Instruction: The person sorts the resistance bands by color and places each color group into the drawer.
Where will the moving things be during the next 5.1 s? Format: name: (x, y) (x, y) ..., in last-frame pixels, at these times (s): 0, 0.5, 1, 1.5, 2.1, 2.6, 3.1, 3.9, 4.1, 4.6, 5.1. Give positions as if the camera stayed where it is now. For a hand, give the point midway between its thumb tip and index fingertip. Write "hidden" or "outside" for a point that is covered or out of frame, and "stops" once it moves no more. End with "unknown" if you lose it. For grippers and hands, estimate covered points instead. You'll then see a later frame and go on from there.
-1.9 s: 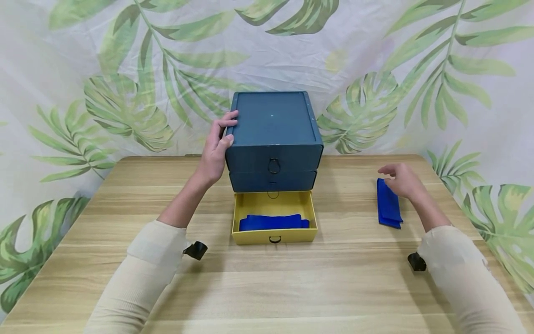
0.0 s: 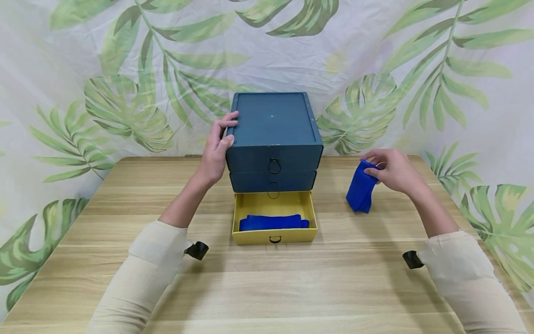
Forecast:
blue resistance band: (362, 186) (351, 183) (338, 189) (329, 195) (305, 204) (262, 197) (242, 208) (267, 222) (269, 222) (269, 224) (268, 216)
right hand: (351, 166) (347, 162) (332, 170) (322, 177) (297, 184) (257, 186) (235, 200) (271, 217) (278, 217) (281, 221) (267, 241)

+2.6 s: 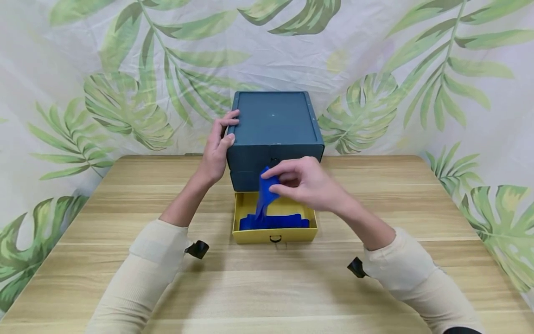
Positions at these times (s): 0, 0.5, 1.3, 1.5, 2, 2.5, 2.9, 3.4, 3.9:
blue resistance band: (265, 196) (245, 207) (269, 221) (272, 221) (271, 223) (272, 215) stops
yellow drawer with ring pull: (275, 218) (275, 218) (275, 218) (275, 218) (275, 218) (275, 218) (275, 219) (275, 211) (274, 204)
right hand: (258, 185) (236, 198) (272, 216) (279, 216) (282, 220) (268, 240) (264, 244) (264, 231) (263, 218)

